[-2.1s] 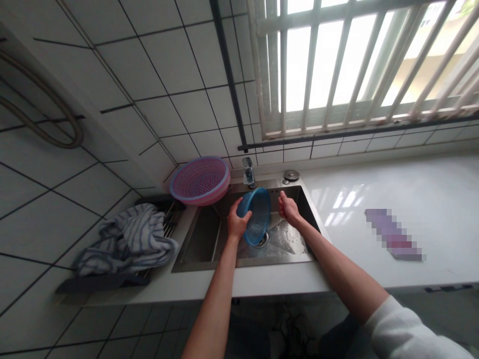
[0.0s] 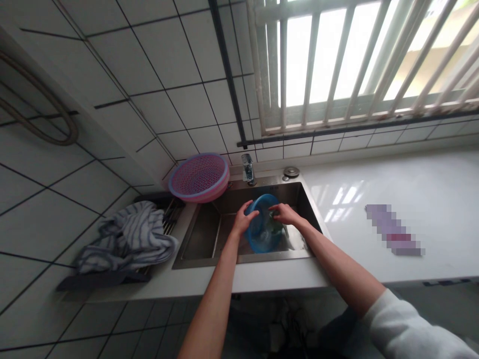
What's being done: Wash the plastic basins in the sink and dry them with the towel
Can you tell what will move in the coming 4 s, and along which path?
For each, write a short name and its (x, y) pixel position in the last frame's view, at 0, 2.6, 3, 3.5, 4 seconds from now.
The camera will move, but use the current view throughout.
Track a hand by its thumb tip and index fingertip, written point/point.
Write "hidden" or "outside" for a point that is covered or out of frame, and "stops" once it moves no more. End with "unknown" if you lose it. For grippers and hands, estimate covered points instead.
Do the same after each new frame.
blue plastic basin: (264, 224) (279, 216) (271, 213) stops
green scouring pad: (275, 221) (264, 200) (249, 215) (250, 220) (250, 221)
left hand: (258, 212)/(253, 201) (261, 209)/(257, 200) (244, 201)/(253, 205) stops
right hand: (273, 216)/(266, 208) (259, 201)/(255, 204) (248, 222)/(247, 224) (250, 226)/(249, 226) (251, 227)/(251, 228)

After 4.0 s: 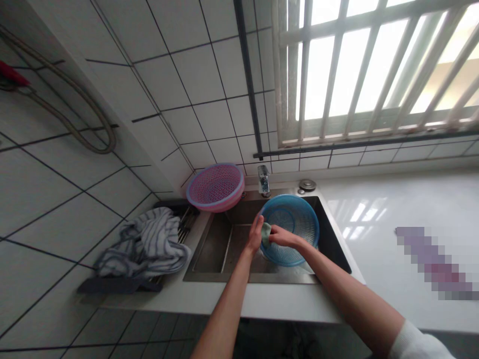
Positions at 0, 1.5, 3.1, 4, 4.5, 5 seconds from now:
green scouring pad: (266, 233) (284, 208) (273, 218) (274, 217) (268, 229) (274, 217)
right hand: (267, 240)/(266, 241) (275, 215)/(274, 214) (274, 226)/(271, 222) (271, 224)/(270, 223) (267, 235)/(266, 234) (271, 222)/(270, 221)

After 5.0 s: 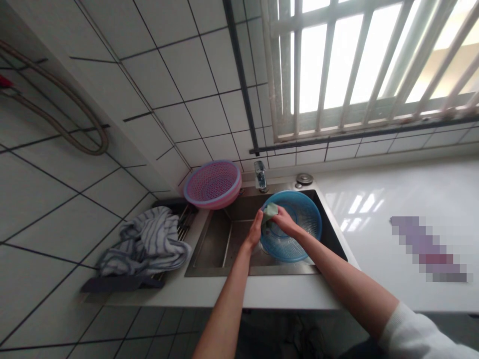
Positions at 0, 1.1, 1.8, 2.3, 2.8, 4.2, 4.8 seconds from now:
green scouring pad: (270, 212) (263, 228) (270, 215) (264, 227) (265, 222) (275, 210) (266, 219)
left hand: (261, 210)/(268, 209) (261, 212)/(258, 205) (265, 212)/(267, 207) stops
right hand: (268, 217)/(267, 216) (265, 230)/(261, 229) (270, 221)/(267, 219) (265, 232)/(264, 231) (265, 226)/(263, 225) (270, 214)/(270, 214) (265, 224)/(263, 221)

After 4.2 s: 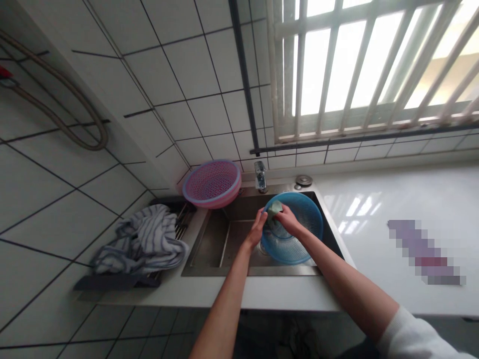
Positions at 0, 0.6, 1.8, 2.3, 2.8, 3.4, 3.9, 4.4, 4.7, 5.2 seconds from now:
green scouring pad: (275, 210) (266, 220) (266, 218) (270, 214) (274, 211) (263, 229) (273, 210) stops
right hand: (270, 215)/(269, 214) (265, 224)/(263, 221) (264, 220)/(265, 220) (265, 216)/(265, 218) (268, 211)/(268, 214) (261, 227)/(263, 228) (269, 211)/(268, 212) stops

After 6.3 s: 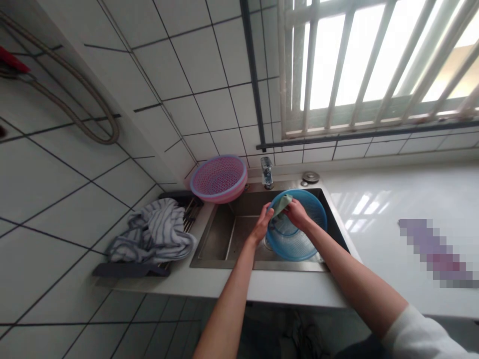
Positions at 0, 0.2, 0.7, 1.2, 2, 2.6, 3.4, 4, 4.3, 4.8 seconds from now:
green scouring pad: (282, 205) (272, 213) (271, 215) (279, 206) (278, 209) (274, 213) (272, 215) (270, 219) (274, 216) (272, 216)
right hand: (279, 202)/(279, 203) (271, 212)/(271, 212) (269, 216)/(268, 216) (275, 208)/(274, 209) (277, 205)/(276, 206) (272, 211)/(271, 210) (272, 219)/(272, 220) stops

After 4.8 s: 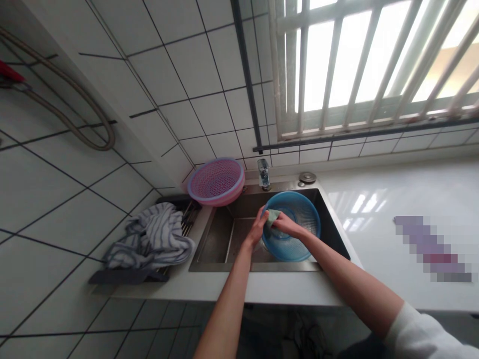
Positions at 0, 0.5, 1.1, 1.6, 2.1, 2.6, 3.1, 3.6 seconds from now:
green scouring pad: (272, 217) (276, 210) (282, 206) (278, 210) (273, 214) (281, 205) (282, 206) (270, 224)
right hand: (271, 220)/(270, 220) (275, 217)/(273, 219) (278, 209)/(277, 210) unknown

